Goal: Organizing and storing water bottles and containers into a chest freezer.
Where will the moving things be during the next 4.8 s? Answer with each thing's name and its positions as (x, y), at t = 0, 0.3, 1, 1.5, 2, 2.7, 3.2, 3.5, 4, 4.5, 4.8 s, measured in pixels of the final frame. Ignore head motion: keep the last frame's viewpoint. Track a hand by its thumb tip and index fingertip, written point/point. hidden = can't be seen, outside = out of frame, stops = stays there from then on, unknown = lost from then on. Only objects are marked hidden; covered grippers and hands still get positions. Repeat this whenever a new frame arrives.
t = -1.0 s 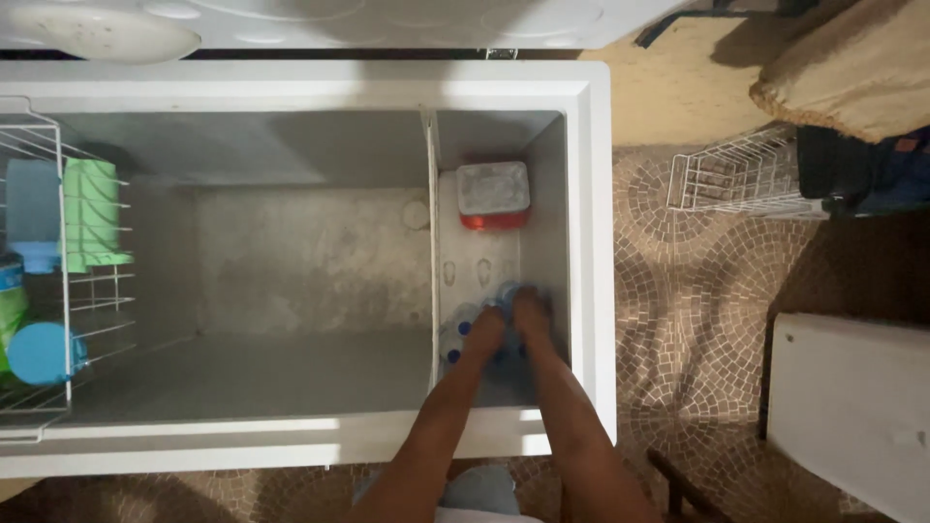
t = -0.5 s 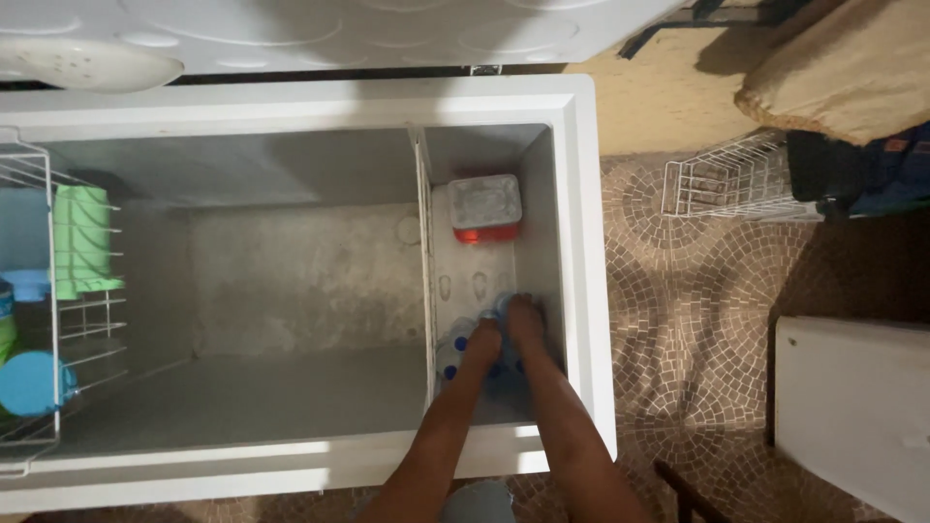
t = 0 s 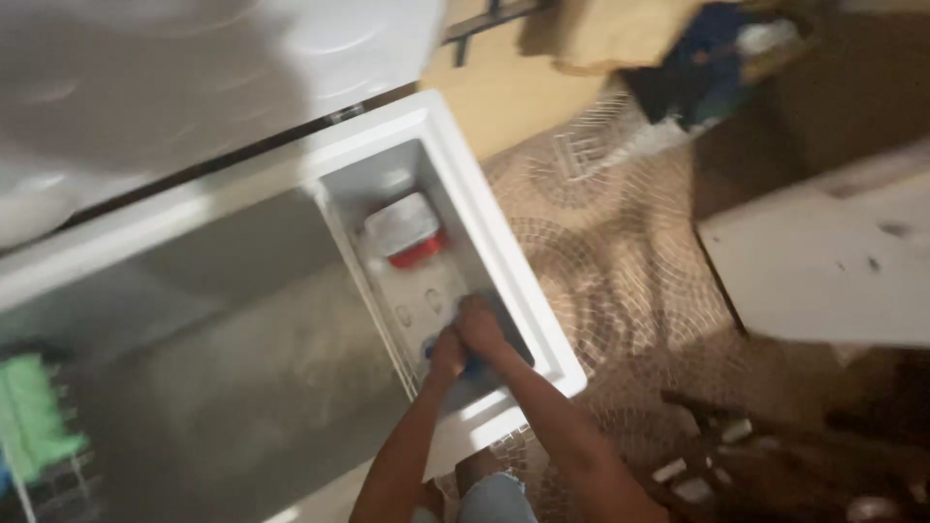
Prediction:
blue plastic water bottle with dark blue cap: hidden hidden outside outside outside outside (670, 513) (583, 433) (469, 317) (436, 304) hidden
left hand: (471, 344)/(469, 338) (528, 358)/(525, 346) outside outside outside outside outside/(648, 495) (588, 445)/(561, 405) (463, 323)/(456, 305) (418, 290)/(433, 298) (428, 289)/(441, 301)
right hand: (457, 325)/(465, 309) (537, 363)/(549, 347) outside outside outside outside outside/(708, 508) (602, 445)/(625, 421) (476, 320)/(483, 297) (430, 304)/(434, 294) (428, 321)/(429, 308)

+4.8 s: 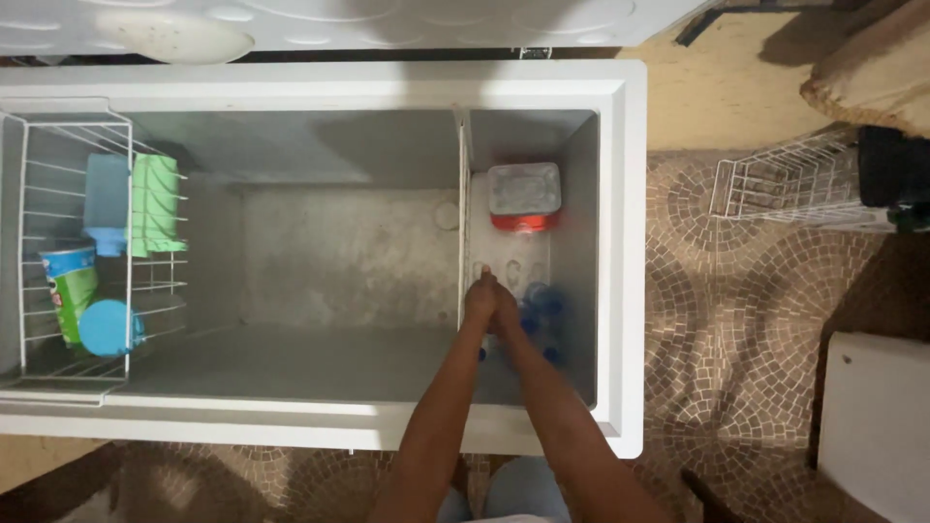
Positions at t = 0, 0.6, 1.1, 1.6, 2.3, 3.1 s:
left hand: (488, 267)/(496, 282) (486, 279)/(490, 295) (488, 281)/(489, 301) (505, 290)/(499, 292) (530, 380)/(528, 352) (757, 434)/(750, 399)
right hand: (475, 298)/(481, 285) (482, 290)/(477, 300) (476, 305)/(482, 291) (479, 302)/(483, 292) (545, 381)/(558, 365) (747, 418)/(755, 402)

